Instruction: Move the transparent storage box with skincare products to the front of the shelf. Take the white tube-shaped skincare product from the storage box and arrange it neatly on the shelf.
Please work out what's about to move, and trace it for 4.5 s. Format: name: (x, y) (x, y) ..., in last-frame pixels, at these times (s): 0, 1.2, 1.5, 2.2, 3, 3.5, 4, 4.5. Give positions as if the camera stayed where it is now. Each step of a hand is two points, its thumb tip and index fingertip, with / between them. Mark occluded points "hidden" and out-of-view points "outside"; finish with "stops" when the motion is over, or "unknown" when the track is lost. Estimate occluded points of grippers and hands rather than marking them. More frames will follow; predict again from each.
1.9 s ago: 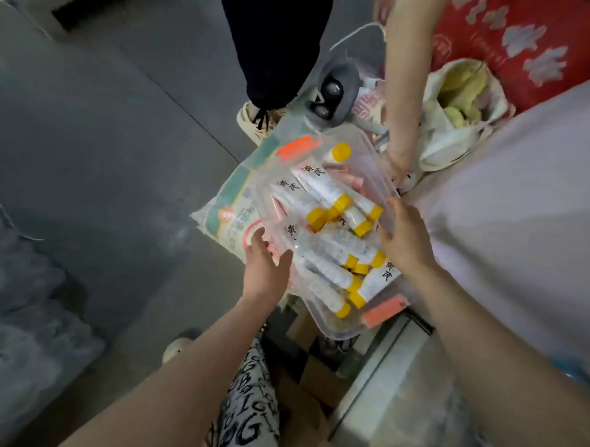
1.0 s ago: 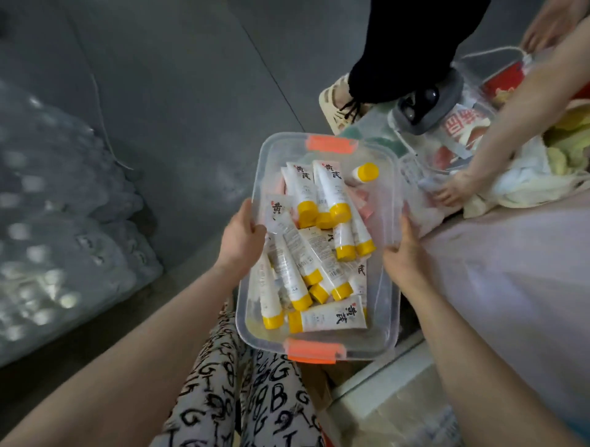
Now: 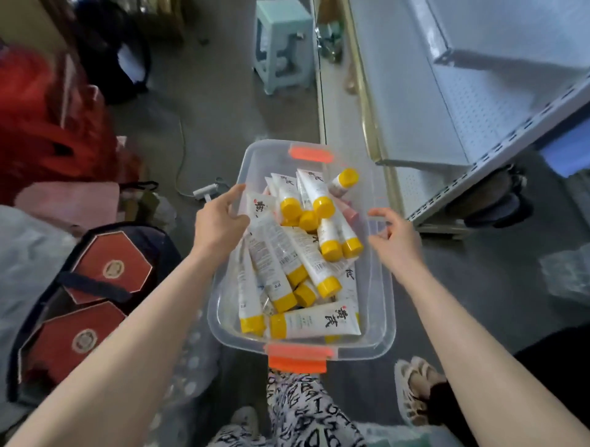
transparent storage box with orange latches: (304, 251) outside outside outside outside stops
white tube with yellow cap: (286, 195) (286, 195) (286, 195) (286, 195) (286, 195) (286, 195) outside outside
white tube with yellow cap: (315, 193) (315, 193) (315, 193) (315, 193) (315, 193) (315, 193) outside outside
left hand: (242, 219)/(242, 181) outside outside outside outside outside outside outside
right hand: (376, 237)/(368, 215) outside outside outside outside outside outside outside

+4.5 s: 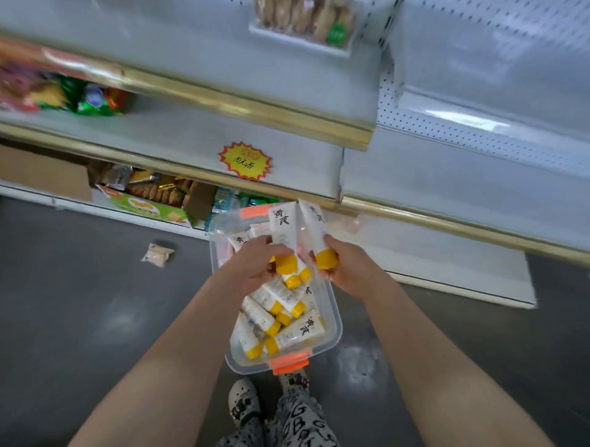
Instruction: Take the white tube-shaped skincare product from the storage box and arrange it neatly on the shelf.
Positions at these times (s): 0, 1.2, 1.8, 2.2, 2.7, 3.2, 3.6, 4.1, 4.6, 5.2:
white tube with yellow cap: (284, 236) (556, 68) (499, 2) outside outside outside outside stops
white tube with yellow cap: (317, 234) outside (562, 4) outside outside outside outside stops
left hand: (293, 255)/(293, 244) (527, 106)/(519, 81) (483, 36)/(474, 13) (452, 6)/outside (440, 15)/outside (441, 14)/outside (449, 28)/outside (484, 74)/(476, 46) (356, 194)/(348, 178) (264, 271)/(253, 256)
right hand: (323, 238)/(315, 246) outside (525, 36)/(537, 23) (488, 11)/outside (462, 18)/outside (458, 17)/(473, 1) (473, 35)/(492, 12) (506, 92)/(517, 65) (390, 195)/(388, 173) (293, 261)/(291, 244)

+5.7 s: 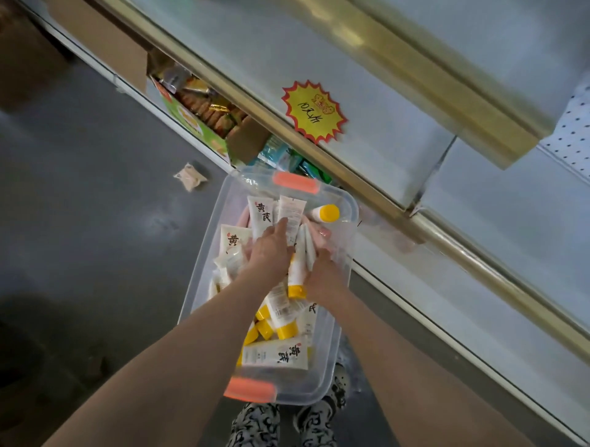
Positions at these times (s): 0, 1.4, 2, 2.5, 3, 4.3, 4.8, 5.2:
white tube with yellow cap: (289, 224) outside outside outside outside outside stops
white tube with yellow cap: (311, 251) outside outside outside outside outside stops
left hand: (290, 244)/(283, 218) outside outside outside outside outside outside (342, 193)/(353, 155)
right hand: (306, 275)/(321, 253) outside outside outside outside outside outside (373, 220)/(388, 185)

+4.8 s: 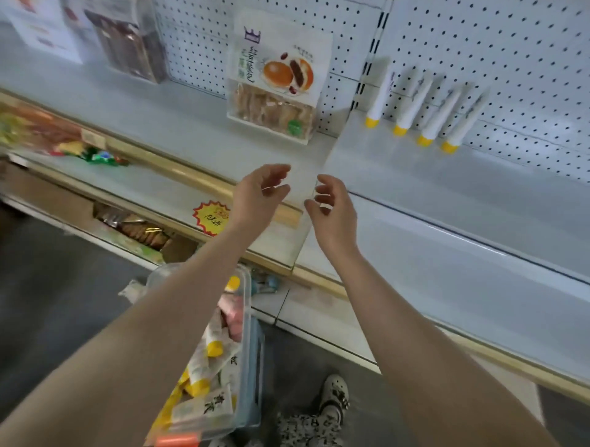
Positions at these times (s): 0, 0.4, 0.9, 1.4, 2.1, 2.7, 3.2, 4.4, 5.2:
white tube with yellow cap: hidden (189, 362) (189, 362) (189, 352) (194, 341) (254, 253) (375, 185) (438, 130) (381, 111)
white tube with yellow cap: hidden (202, 329) (202, 329) (208, 331) (217, 311) (283, 254) (422, 204) (500, 134) (503, 125)
left hand: (286, 188)/(288, 169) (186, 259)/(188, 241) (183, 345)/(180, 327) (210, 363)/(193, 340) (201, 351)/(203, 342) (258, 267)/(262, 249) (373, 204)/(372, 171) (437, 145)/(436, 119) (377, 128)/(376, 103)
right hand: (309, 201)/(318, 178) (211, 270)/(218, 251) (200, 327)/(209, 312) (199, 338)/(216, 319) (214, 322)/(222, 306) (278, 270)/(287, 243) (409, 221)/(420, 198) (488, 147)/(498, 132) (434, 155)/(434, 138)

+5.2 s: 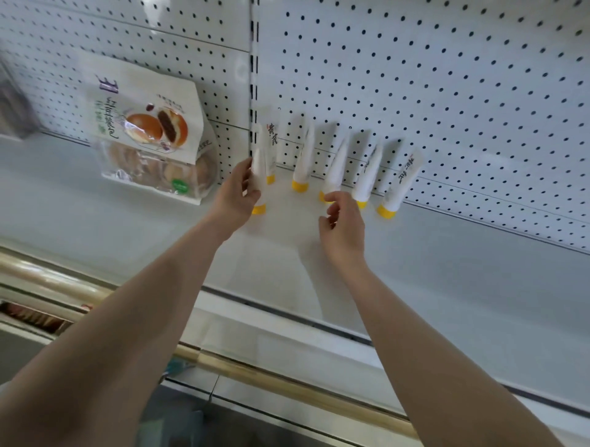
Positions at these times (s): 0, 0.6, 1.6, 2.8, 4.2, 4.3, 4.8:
white tube with yellow cap: outside outside outside outside (106, 344) (139, 317) (262, 210)
white tube with yellow cap: outside outside outside outside (174, 351) (201, 325) (326, 221)
left hand: (256, 193)/(253, 161) (241, 198)/(236, 162) outside outside (84, 394)/(90, 326) (120, 365)/(128, 306) (255, 242)/(259, 204)
right hand: (329, 222)/(326, 201) (291, 225)/(288, 202) (8, 430)/(13, 398) outside (144, 387)/(163, 354) (174, 360)/(195, 326) (307, 240)/(320, 222)

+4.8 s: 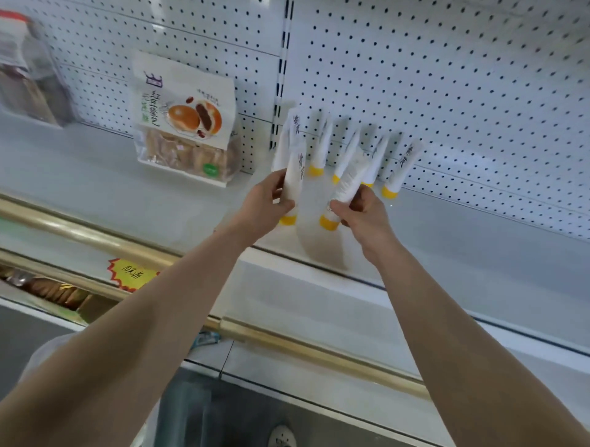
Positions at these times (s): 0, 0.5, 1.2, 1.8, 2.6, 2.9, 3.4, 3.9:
white tube with yellow cap: (293, 182) (314, 166) (312, 165) (312, 170) stops
white tube with yellow cap: (346, 190) (349, 171) (344, 169) stops
white tube with yellow cap: hidden hidden hidden hidden hidden hidden (41, 425) (58, 421)
left hand: (290, 204)/(293, 175) (308, 184)/(313, 162) (307, 186)/(299, 159) (258, 209)/(264, 184) outside/(12, 340) outside/(7, 390) (39, 439)/(20, 420) outside/(31, 423)
right hand: (331, 204)/(341, 191) (335, 186)/(348, 171) (332, 190)/(353, 171) (282, 215)/(297, 195) (43, 363)/(54, 342) (46, 396)/(56, 378) (88, 396)/(101, 379) (88, 393)/(106, 366)

